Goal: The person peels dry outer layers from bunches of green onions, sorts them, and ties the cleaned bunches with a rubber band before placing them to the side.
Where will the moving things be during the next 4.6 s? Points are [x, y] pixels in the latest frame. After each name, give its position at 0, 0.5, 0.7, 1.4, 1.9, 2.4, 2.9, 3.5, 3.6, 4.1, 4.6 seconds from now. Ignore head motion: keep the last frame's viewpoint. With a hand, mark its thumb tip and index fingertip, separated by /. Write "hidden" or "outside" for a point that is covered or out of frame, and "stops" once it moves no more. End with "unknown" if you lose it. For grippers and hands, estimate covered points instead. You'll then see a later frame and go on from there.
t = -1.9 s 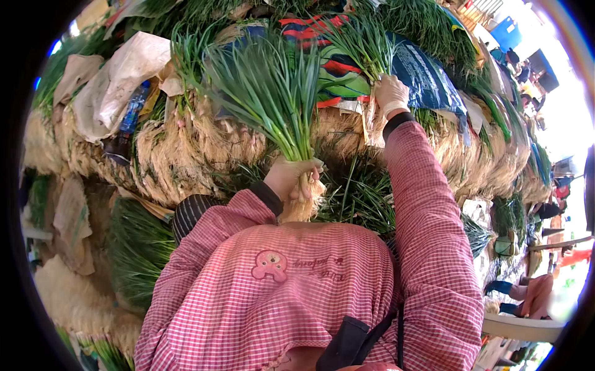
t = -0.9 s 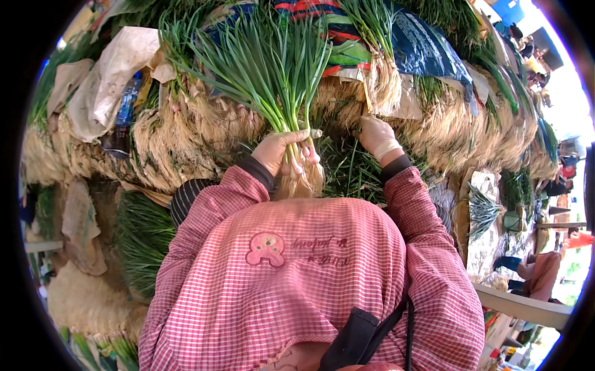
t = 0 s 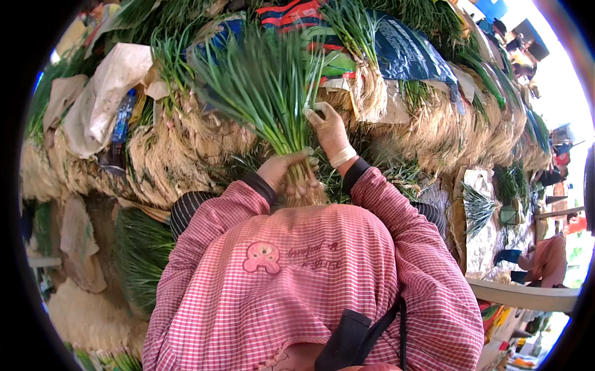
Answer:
large bunch of green onions: [281, 122] [257, 107] [239, 96] [246, 108] [260, 122] [257, 124] [245, 117] [235, 115] [239, 113] [252, 119] [252, 123]
small bunch of unpeeled green onions: [365, 63] [365, 63] [370, 55] [348, 54] [348, 54] [348, 54] [348, 54] [344, 50] [345, 48] [353, 54] [353, 54]
leafy green onion: hidden hidden hidden hidden hidden hidden hidden hidden [356, 57] [291, 108] [288, 115]
left hand: [305, 150]/[311, 154] [286, 139]/[290, 135] [270, 133]/[271, 121] [267, 119]/[275, 118] [286, 141]/[295, 146] [282, 150]/[297, 147] [270, 141]/[279, 118] [252, 133]/[273, 126] [258, 132]/[275, 122] [282, 137]/[297, 148] [277, 146]/[295, 146]
right hand: [306, 112]/[309, 108] [363, 99]/[363, 98] [369, 75]/[381, 70] [340, 97]/[335, 87] [308, 120]/[308, 110] [324, 160]/[326, 154] [327, 118]/[325, 113] [357, 73]/[352, 65] [353, 82]/[349, 73] [313, 130]/[319, 121] [301, 120]/[293, 123]

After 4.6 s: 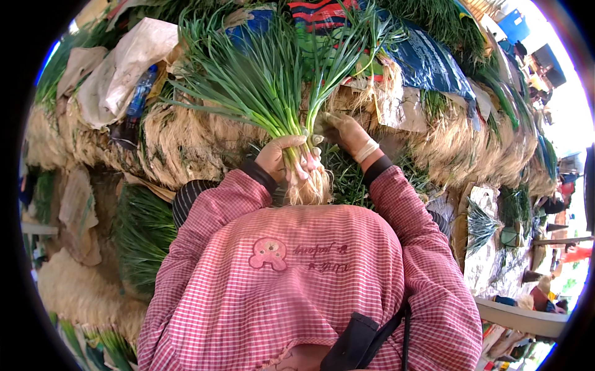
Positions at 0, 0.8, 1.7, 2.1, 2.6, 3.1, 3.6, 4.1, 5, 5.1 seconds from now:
large bunch of green onions: [277, 111] [267, 99] [287, 109] [286, 109] [274, 103] [287, 114] [290, 121] [286, 120] [271, 100] [279, 101]
leafy green onion: [313, 108] [294, 82] hidden hidden hidden hidden hidden hidden hidden hidden
single green onion: hidden hidden [352, 48] [350, 43] [305, 98] hidden hidden hidden hidden hidden
single green onion: hidden hidden [370, 59] [370, 59] [370, 59] [370, 59] [370, 59] [370, 59] [336, 76] [307, 88]
left hand: [299, 137]/[316, 139] [277, 125]/[296, 120] [310, 135]/[319, 144] [305, 132]/[319, 133] [299, 120]/[311, 119] [312, 148]/[319, 148] [308, 150]/[319, 152] [308, 149]/[319, 151] [292, 121]/[306, 112] [296, 123]/[307, 117]
right hand: [323, 115]/[314, 118] [318, 159]/[313, 155] [310, 105]/[312, 108] [350, 59]/[356, 54] [327, 139]/[325, 134] [315, 110]/[315, 105] [326, 123]/[327, 114] [307, 121]/[308, 114] [338, 107]/[340, 107] [323, 133]/[325, 131]

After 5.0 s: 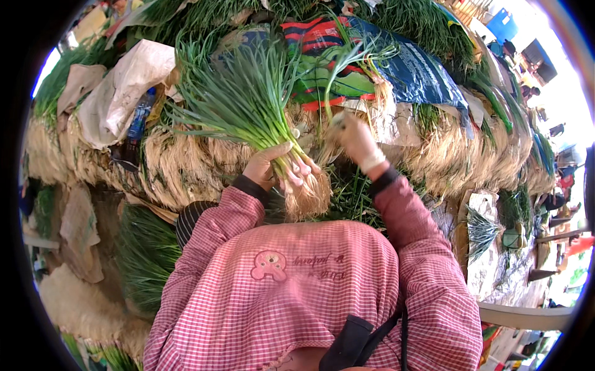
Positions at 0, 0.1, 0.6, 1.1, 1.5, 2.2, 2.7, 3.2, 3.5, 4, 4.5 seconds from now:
large bunch of green onions: [266, 124] [273, 125] [270, 131] [277, 131] [269, 125] [270, 127] [269, 133] [275, 134] [252, 132] [253, 121] [266, 127]
single green onion: [327, 97] [299, 112] [304, 114] [308, 106] hidden hidden hidden hidden hidden hidden hidden
single green onion: hidden [361, 60] [361, 60] [361, 60] [363, 57] [301, 107] [303, 117] [308, 128] [281, 88] hidden hidden
thin green onion: hidden hidden hidden hidden hidden [351, 80] [351, 80] [351, 80] [351, 80] [350, 76] [359, 116]
left hand: [287, 145]/[300, 135] [290, 146]/[301, 139] [286, 154]/[296, 145] [290, 151]/[303, 145] [291, 149]/[302, 134] [287, 140]/[296, 133] [280, 153]/[293, 147] [292, 162]/[304, 171] [275, 154]/[288, 136] [263, 139]/[281, 123] [278, 145]/[294, 136]
right hand: [331, 127]/[334, 127] [317, 154]/[320, 152] [304, 127]/[296, 130] [307, 166]/[305, 164] [371, 79]/[374, 76] [320, 158]/[315, 153] [302, 124]/[291, 120] [319, 156]/[326, 156] [343, 137]/[344, 130] [348, 89]/[348, 86] [360, 144]/[358, 144]

